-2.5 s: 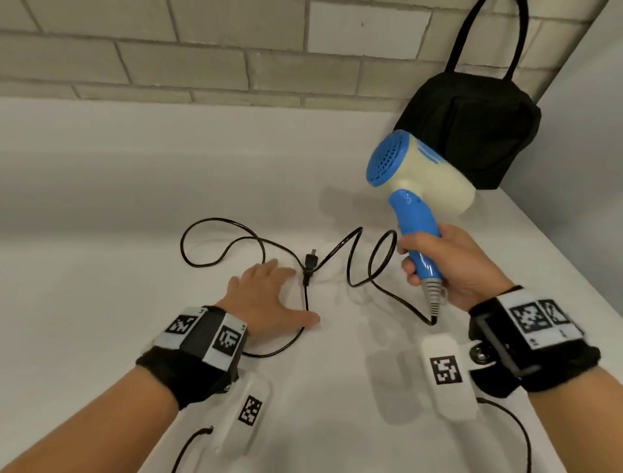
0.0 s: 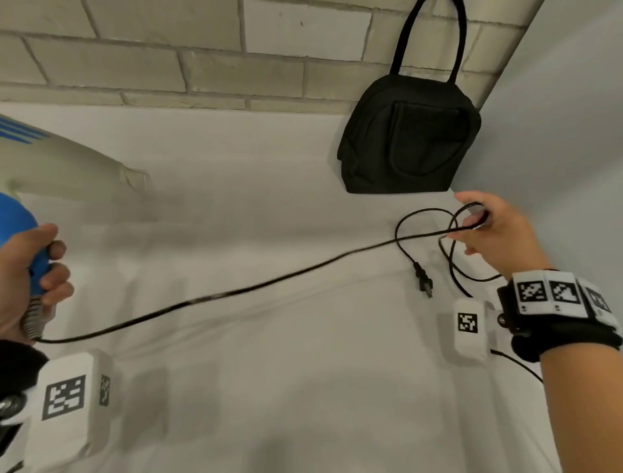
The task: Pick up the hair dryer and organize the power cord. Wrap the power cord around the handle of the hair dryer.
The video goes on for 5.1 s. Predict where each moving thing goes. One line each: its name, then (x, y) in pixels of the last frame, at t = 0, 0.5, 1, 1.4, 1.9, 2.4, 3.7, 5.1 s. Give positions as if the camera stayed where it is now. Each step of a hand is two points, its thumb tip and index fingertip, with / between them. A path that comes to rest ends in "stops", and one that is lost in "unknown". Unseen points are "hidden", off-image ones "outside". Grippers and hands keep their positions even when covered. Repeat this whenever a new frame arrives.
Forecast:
blue and cream hair dryer: hidden hidden (33, 187) (147, 203) (153, 235) (193, 245) (165, 265) (165, 265)
black power cord with plug: (370, 248) (388, 231) (365, 252) (370, 327) (359, 320) (282, 292) (269, 368) (251, 320)
right hand: (447, 232)/(446, 204) (501, 218)/(521, 198) (512, 211)/(505, 208) (400, 250)/(375, 211) (297, 424)/(291, 401) (288, 279)/(298, 285) (239, 362)/(213, 330) (241, 324)/(258, 317)

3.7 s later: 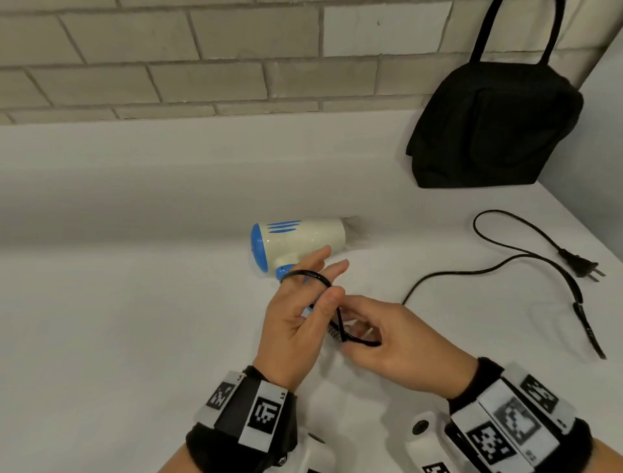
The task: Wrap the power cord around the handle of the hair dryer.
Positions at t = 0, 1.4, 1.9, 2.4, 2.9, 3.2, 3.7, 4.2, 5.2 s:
black power cord with plug: (375, 342) (354, 296) (342, 221) (350, 232) (370, 243) (350, 197) (385, 217) (401, 252) (396, 267)
left hand: (343, 286)/(351, 258) (361, 311)/(335, 339) (336, 236)/(341, 255) (316, 235)/(327, 285) (339, 223)/(347, 267) (295, 190)/(313, 235) (420, 224)/(404, 257) (413, 245)/(411, 282) (370, 228)/(365, 281)
right hand: (335, 339)/(313, 308) (340, 303)/(356, 298) (316, 189)/(369, 205) (348, 240)/(360, 232) (346, 232)/(341, 238) (407, 253)/(391, 242) (378, 314)/(350, 306) (389, 305)/(418, 280) (372, 239)/(376, 238)

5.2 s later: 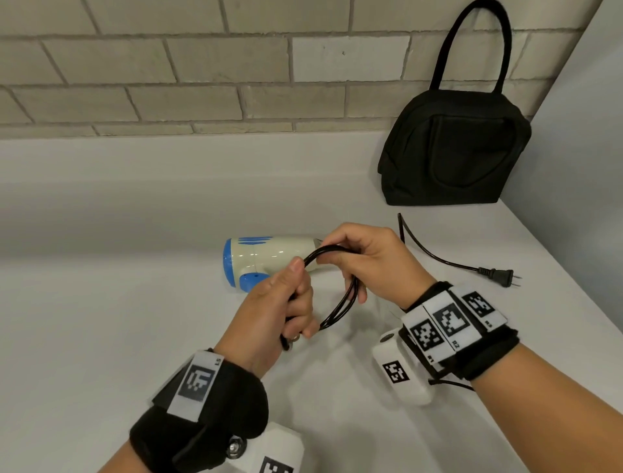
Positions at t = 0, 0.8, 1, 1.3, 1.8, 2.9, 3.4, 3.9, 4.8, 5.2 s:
black power cord with plug: (333, 283) (291, 264) (263, 255) (230, 242) (262, 239) (279, 251) (296, 233) (306, 260) (341, 286) (312, 280)
left hand: (305, 246)/(298, 297) (239, 248)/(249, 275) (199, 241)/(212, 265) (161, 233)/(173, 258) (199, 236)/(213, 262) (222, 243)/(236, 271) (280, 243)/(293, 279) (316, 265)/(320, 292) (322, 258)/(318, 292) (275, 250)/(268, 288)
right hand: (316, 255)/(318, 255) (389, 280)/(394, 288) (421, 274)/(435, 276) (429, 292)/(458, 316) (494, 170)/(480, 165) (380, 284)/(350, 259) (298, 307)/(287, 324) (313, 317)/(314, 305) (316, 257)/(336, 270) (378, 272)/(364, 256)

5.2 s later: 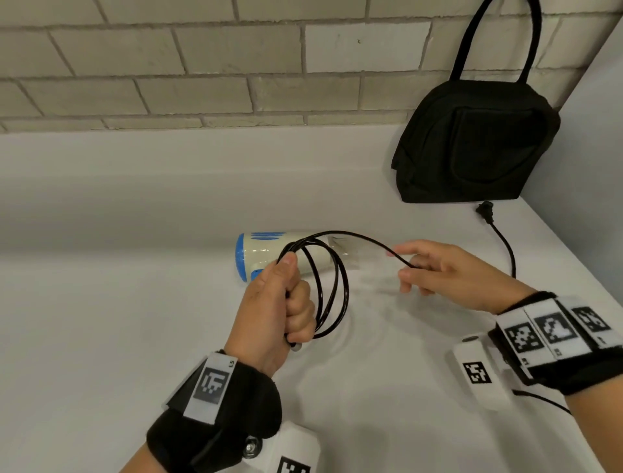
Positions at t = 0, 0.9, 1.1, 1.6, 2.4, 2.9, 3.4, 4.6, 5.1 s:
black power cord with plug: (326, 283) (343, 257) (357, 273) (352, 294) (354, 315) (330, 302) (305, 287) (354, 345) (360, 368)
left hand: (289, 252)/(282, 292) (363, 273)/(363, 305) (365, 281)/(362, 316) (351, 286)/(347, 276) (350, 272)/(351, 288) (306, 266)/(296, 295) (279, 251)/(282, 286) (358, 294)/(351, 334) (353, 356)/(340, 361)
right hand: (395, 275)/(380, 257) (359, 333)/(370, 334) (356, 326)/(374, 289) (344, 276)/(354, 274) (341, 266)/(338, 265) (417, 310)/(408, 311) (372, 308)/(362, 307) (369, 340)/(379, 325) (324, 285)/(314, 282)

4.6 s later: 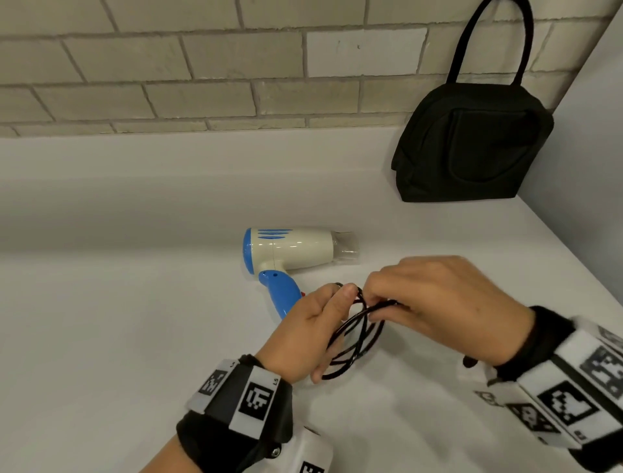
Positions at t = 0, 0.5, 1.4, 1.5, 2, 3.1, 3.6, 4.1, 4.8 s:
black power cord with plug: (355, 332) (361, 354) (345, 321) (349, 321) (349, 314) (340, 311) (333, 324) (360, 322) (353, 304)
left hand: (359, 283)/(353, 323) (354, 344)/(342, 346) (320, 294)/(324, 297) (325, 293)/(328, 299) (332, 302)/(335, 300) (325, 285)/(339, 273) (322, 288)/(335, 272) (355, 310)/(371, 275) (344, 321)/(341, 316)
right hand: (370, 327)/(379, 312) (326, 276)/(317, 274) (333, 345)/(323, 271) (339, 320)/(328, 266) (339, 301)/(342, 276) (344, 295)/(330, 272) (335, 290)/(323, 274) (379, 246)/(364, 253) (376, 219)/(372, 231)

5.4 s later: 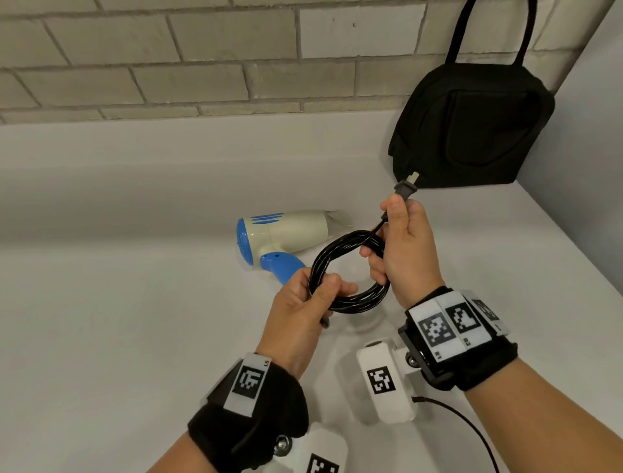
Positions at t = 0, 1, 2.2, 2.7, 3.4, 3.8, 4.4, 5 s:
black power cord with plug: (350, 271) (348, 294) (333, 295) (328, 289) (319, 303) (333, 301) (318, 320) (313, 328)
left hand: (345, 278)/(341, 284) (344, 269)/(351, 240) (331, 298)/(323, 239) (334, 287)/(324, 239) (296, 294)/(315, 275) (323, 275)/(337, 251) (307, 292)/(308, 270) (330, 342)/(325, 285)
right hand: (393, 192)/(378, 208) (337, 231)/(337, 249) (339, 275)/(315, 253) (329, 266)/(328, 258) (349, 244)/(342, 248) (351, 246)/(344, 244) (334, 311)/(340, 300) (323, 314)/(329, 302)

